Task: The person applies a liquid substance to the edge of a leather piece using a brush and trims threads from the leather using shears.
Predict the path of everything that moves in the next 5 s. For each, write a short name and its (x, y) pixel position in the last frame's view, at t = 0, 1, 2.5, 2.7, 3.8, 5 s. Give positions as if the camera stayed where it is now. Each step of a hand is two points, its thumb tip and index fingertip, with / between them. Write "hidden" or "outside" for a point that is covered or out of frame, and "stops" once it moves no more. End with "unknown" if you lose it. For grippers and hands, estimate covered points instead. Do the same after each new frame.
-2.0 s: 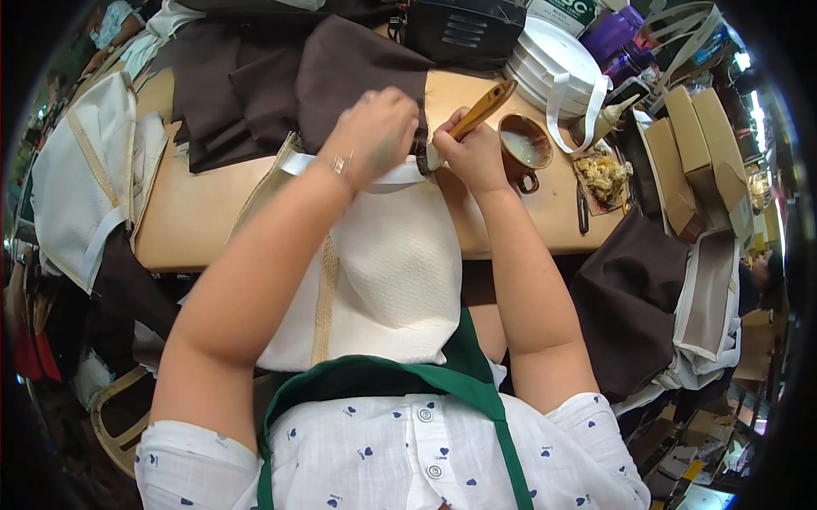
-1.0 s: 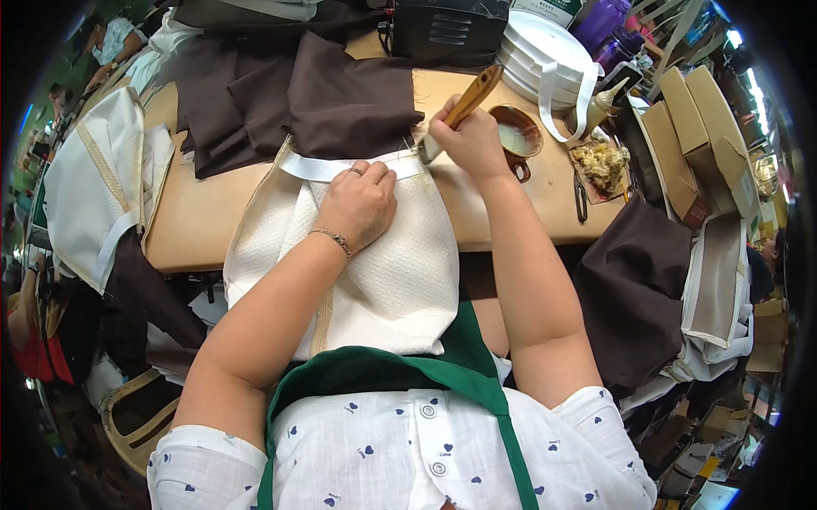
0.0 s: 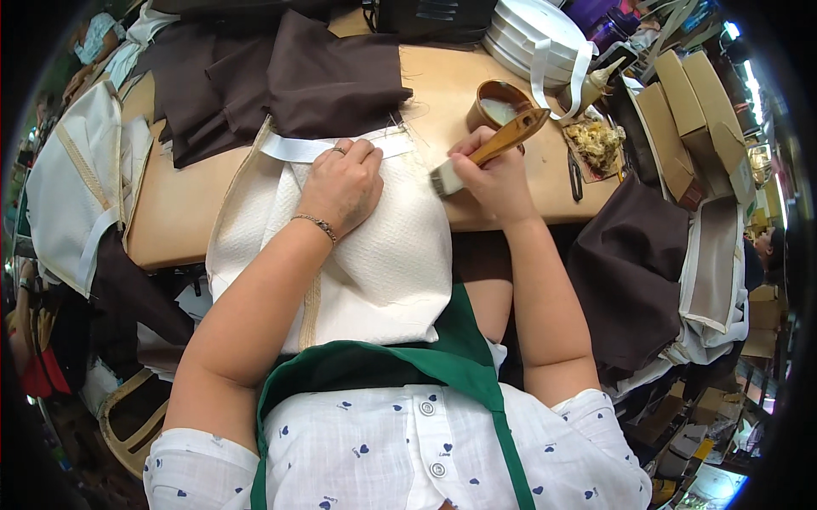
wooden-handled brush: (488, 150) (560, 69) (466, 143) (476, 141) (445, 127) (494, 163)
white leather bag with brown lining: (338, 229) (321, 209) (325, 220) (325, 222) (321, 229) (324, 229)
left hand: (374, 174)/(381, 155) (352, 143)/(356, 133) (392, 202)/(364, 136) (391, 203)/(363, 135) (388, 214)/(364, 143) (370, 180)/(369, 152)
right hand: (452, 156)/(457, 159) (522, 68)/(527, 71) (438, 152)/(445, 152) (436, 152)/(443, 154) (420, 129)/(428, 132) (454, 165)/(463, 169)

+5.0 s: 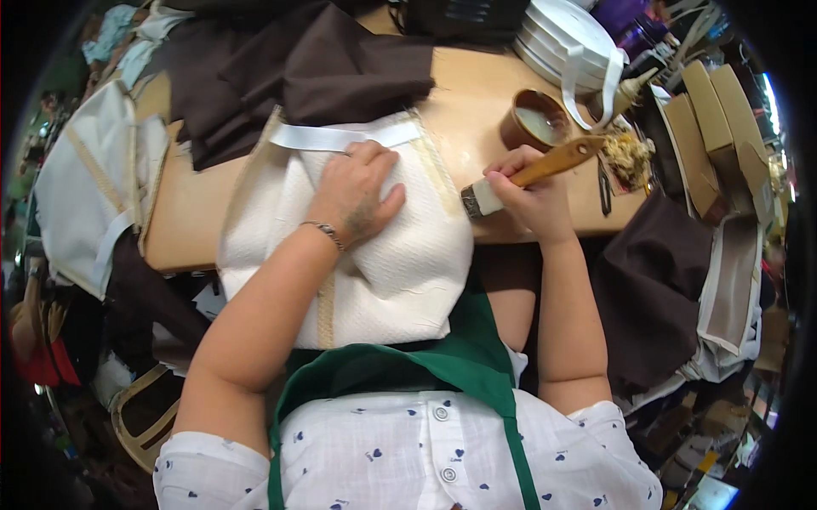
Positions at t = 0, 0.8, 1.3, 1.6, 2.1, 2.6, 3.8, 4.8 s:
wooden-handled brush: (529, 175) (633, 286) (627, 282) (636, 286) (646, 299) (529, 158) (449, 155) (453, 146)
white leather bag with brown lining: (349, 232) (344, 221) (326, 215) (309, 173) (376, 188) (351, 227) (354, 252) (346, 258)
left hand: (401, 188)/(399, 158) (208, 311)/(214, 310) (245, 290)/(263, 274) (161, 199)/(197, 156) (389, 314)/(396, 293) (432, 350)/(418, 339) (297, 258)/(296, 212) (370, 232)/(370, 218)
right hand: (488, 176)/(497, 180) (624, 267)/(628, 272) (622, 267)/(624, 274) (630, 270)/(632, 276) (641, 281)/(643, 288) (486, 163)/(496, 162) (438, 171)/(447, 164) (441, 165)/(447, 157)

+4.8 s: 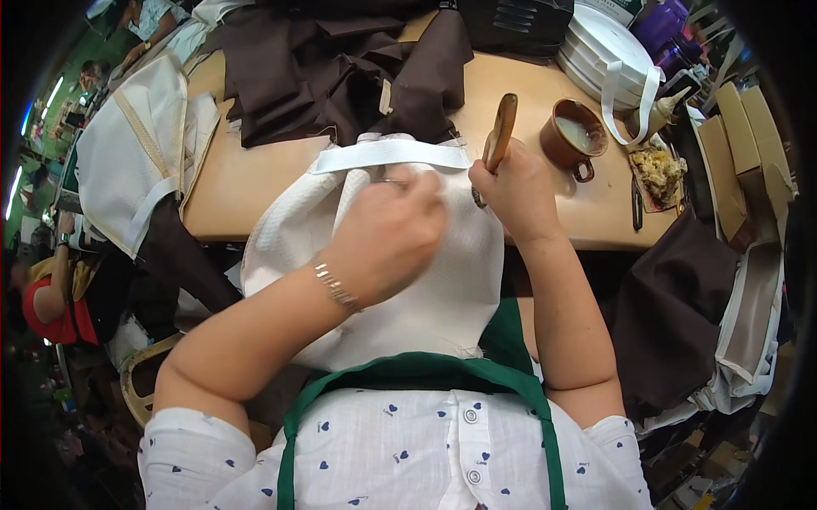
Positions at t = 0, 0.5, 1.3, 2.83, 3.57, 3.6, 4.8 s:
wooden-handled brush: (497, 148) (523, 156) (568, 88) (523, 109) (498, 98) (508, 96) (534, 138)
white leather bag with brown lining: (383, 249) (393, 244) (400, 232) (396, 235) (395, 234) (398, 233) (395, 225)
left hand: (411, 221)/(412, 208) (444, 219)/(442, 174) (445, 189)/(442, 153) (448, 191)/(441, 166) (446, 189)/(440, 164) (448, 190)/(441, 164) (434, 173)/(435, 151)
right hand: (483, 165)/(490, 158) (495, 167)/(506, 168) (562, 108)/(574, 101) (489, 116)/(498, 116) (476, 102)/(486, 102) (481, 102)/(491, 102) (501, 145)/(511, 149)

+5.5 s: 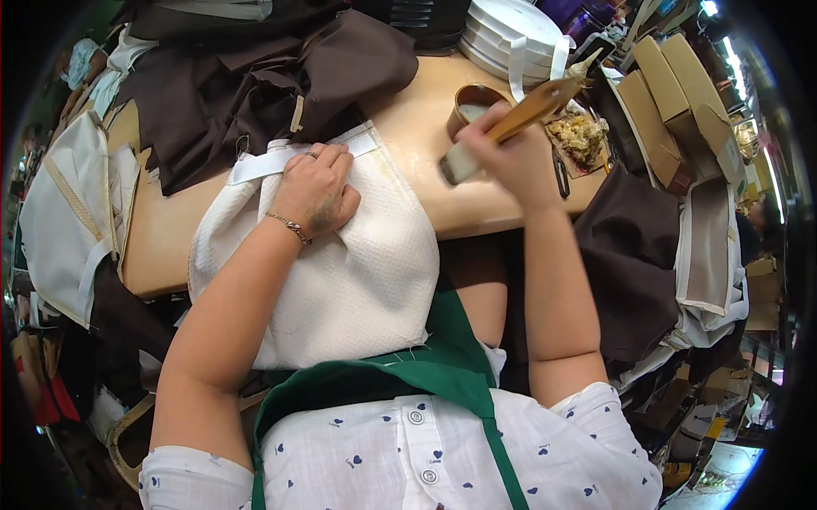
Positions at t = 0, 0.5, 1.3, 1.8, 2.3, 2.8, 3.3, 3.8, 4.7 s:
wooden-handled brush: (506, 127) (486, 71) (540, 74) (469, 160) (473, 155) (445, 132) (427, 113) (398, 79) (486, 175)
left hand: (341, 187)/(343, 159) (345, 188)/(346, 161) (379, 209)/(345, 157) (377, 224)/(342, 153) stops
right hand: (464, 131)/(475, 132) (478, 91)/(487, 83) (522, 83)/(532, 83) (436, 165)/(442, 165) (435, 163)/(444, 165) (409, 147)/(417, 146) (392, 129)/(402, 129) (365, 94)/(384, 97) (446, 185)/(457, 187)

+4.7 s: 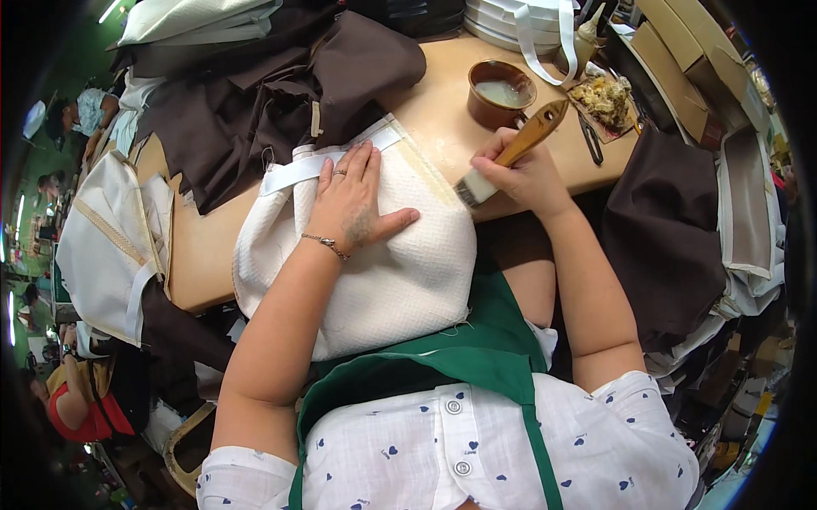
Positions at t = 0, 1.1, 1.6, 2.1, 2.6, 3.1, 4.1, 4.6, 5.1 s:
wooden-handled brush: (511, 152) (489, 148) (495, 159) (485, 155) (653, 152) (672, 152) (477, 45) (532, 35) (491, 86)
white leather bag with brown lining: hidden (353, 240) (352, 242) (344, 247) (234, 232) (79, 319) (320, 194) (328, 200) (334, 202)
right hand: (472, 167)/(485, 168) (448, 160)/(473, 164) (456, 166)/(473, 170) (452, 164)/(464, 167) (632, 124)/(636, 139) (650, 121)/(651, 133) (484, 71)/(494, 61) (519, 50)/(533, 47) (454, 93)/(472, 99)

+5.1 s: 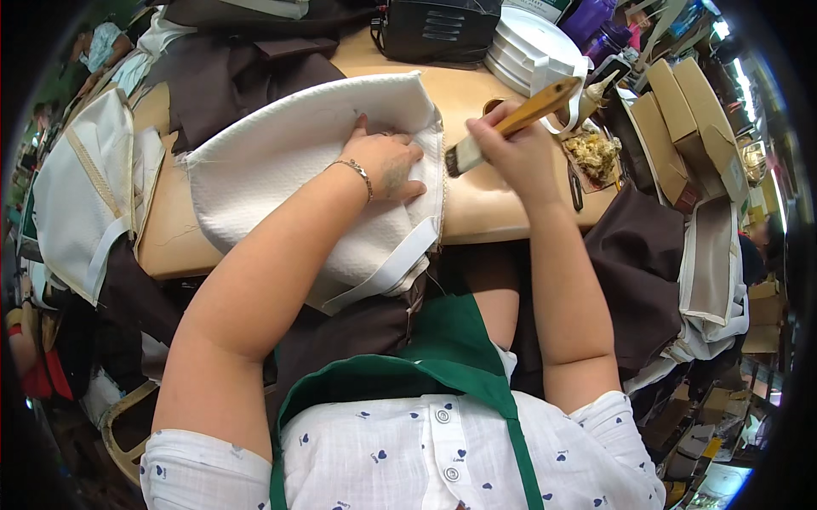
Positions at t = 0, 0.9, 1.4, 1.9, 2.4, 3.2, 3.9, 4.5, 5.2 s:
wooden-handled brush: (509, 124) (450, 145) (483, 138) (478, 119) (479, 132) (483, 141) (488, 139) (546, 169) (511, 165)
white leather bag with brown lining: (325, 198) (316, 185) (319, 189) (312, 190) (317, 185) (321, 183) (320, 182) (334, 161) (287, 157)
left hand: (417, 188)/(412, 158) (398, 218)/(394, 171) (404, 222)/(403, 152) (402, 225)/(399, 153) (400, 225)/(400, 151) (395, 226)/(396, 151) (391, 225)/(392, 153) (326, 29)/(285, 43) (399, 202)/(372, 193)
right hand: (476, 122)/(489, 131) (433, 154)/(447, 154) (453, 141)/(462, 145) (451, 124)/(460, 132) (452, 132)/(463, 139) (450, 139)/(459, 147) (459, 136)/(467, 144) (511, 146)/(515, 158) (478, 147)/(483, 159)

